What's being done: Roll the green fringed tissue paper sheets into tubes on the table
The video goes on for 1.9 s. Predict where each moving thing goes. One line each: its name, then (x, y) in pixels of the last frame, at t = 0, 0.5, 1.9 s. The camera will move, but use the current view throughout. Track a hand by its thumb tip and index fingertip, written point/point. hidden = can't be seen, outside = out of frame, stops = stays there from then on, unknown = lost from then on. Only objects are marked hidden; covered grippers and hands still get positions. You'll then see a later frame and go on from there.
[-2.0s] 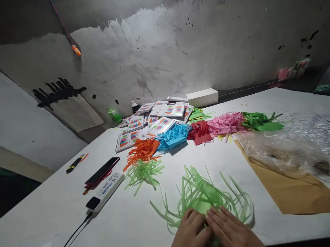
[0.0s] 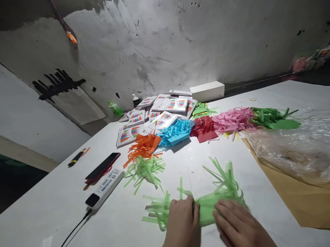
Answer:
light green fringed tissue paper sheet: (206, 209) (211, 210) (211, 220)
left hand: (192, 203)/(195, 211) (211, 220)/(208, 208) (202, 223)/(204, 231)
right hand: (227, 223)/(213, 214) (224, 211)/(215, 214) (228, 216)/(224, 227)

